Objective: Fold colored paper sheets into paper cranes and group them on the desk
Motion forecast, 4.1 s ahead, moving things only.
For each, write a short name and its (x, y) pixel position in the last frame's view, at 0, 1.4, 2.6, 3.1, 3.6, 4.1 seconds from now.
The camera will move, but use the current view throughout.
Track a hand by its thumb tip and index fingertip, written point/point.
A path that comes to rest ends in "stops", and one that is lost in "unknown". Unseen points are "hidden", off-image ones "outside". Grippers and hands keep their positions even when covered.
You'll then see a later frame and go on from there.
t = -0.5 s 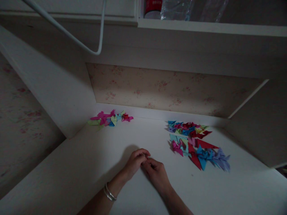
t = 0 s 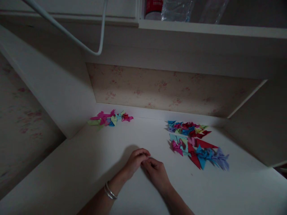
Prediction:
magenta paper crane: (129, 118) (124, 118) (150, 152) (148, 150) (147, 155) (148, 155)
left hand: (147, 157)/(150, 156) (144, 150)/(145, 151) (145, 153)/(147, 149) (145, 148)/(145, 150) (146, 151)/(147, 151) (147, 152)/(148, 151)
right hand: (144, 160)/(143, 167) (130, 120)/(128, 121) (153, 156)/(158, 149) (150, 154)/(154, 150) (150, 154)/(145, 154) (152, 157)/(150, 150)

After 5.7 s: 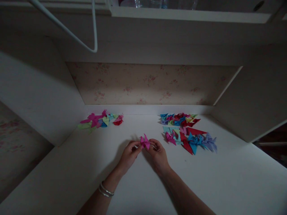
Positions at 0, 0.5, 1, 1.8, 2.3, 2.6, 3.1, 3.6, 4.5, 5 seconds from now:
right hand: (147, 146)/(150, 141) (145, 148)/(149, 141) (146, 146)/(147, 141) (145, 147)/(143, 144) (145, 148)/(143, 144) (145, 148)/(143, 144) (145, 148)/(143, 144) (145, 148)/(142, 145) stops

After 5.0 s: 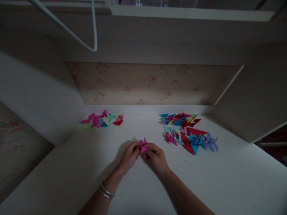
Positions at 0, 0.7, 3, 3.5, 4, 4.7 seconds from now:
magenta paper crane: (143, 145) (143, 146) hidden (222, 143) stops
left hand: (141, 145)/(143, 146) (141, 145)/(143, 146) (144, 148)/(145, 150) stops

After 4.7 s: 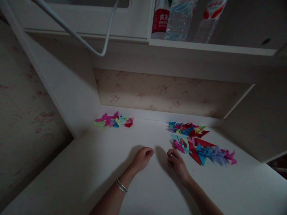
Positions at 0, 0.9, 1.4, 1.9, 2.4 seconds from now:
right hand: (168, 157)/(169, 156) (154, 157)/(152, 155) (153, 157)/(152, 155) stops

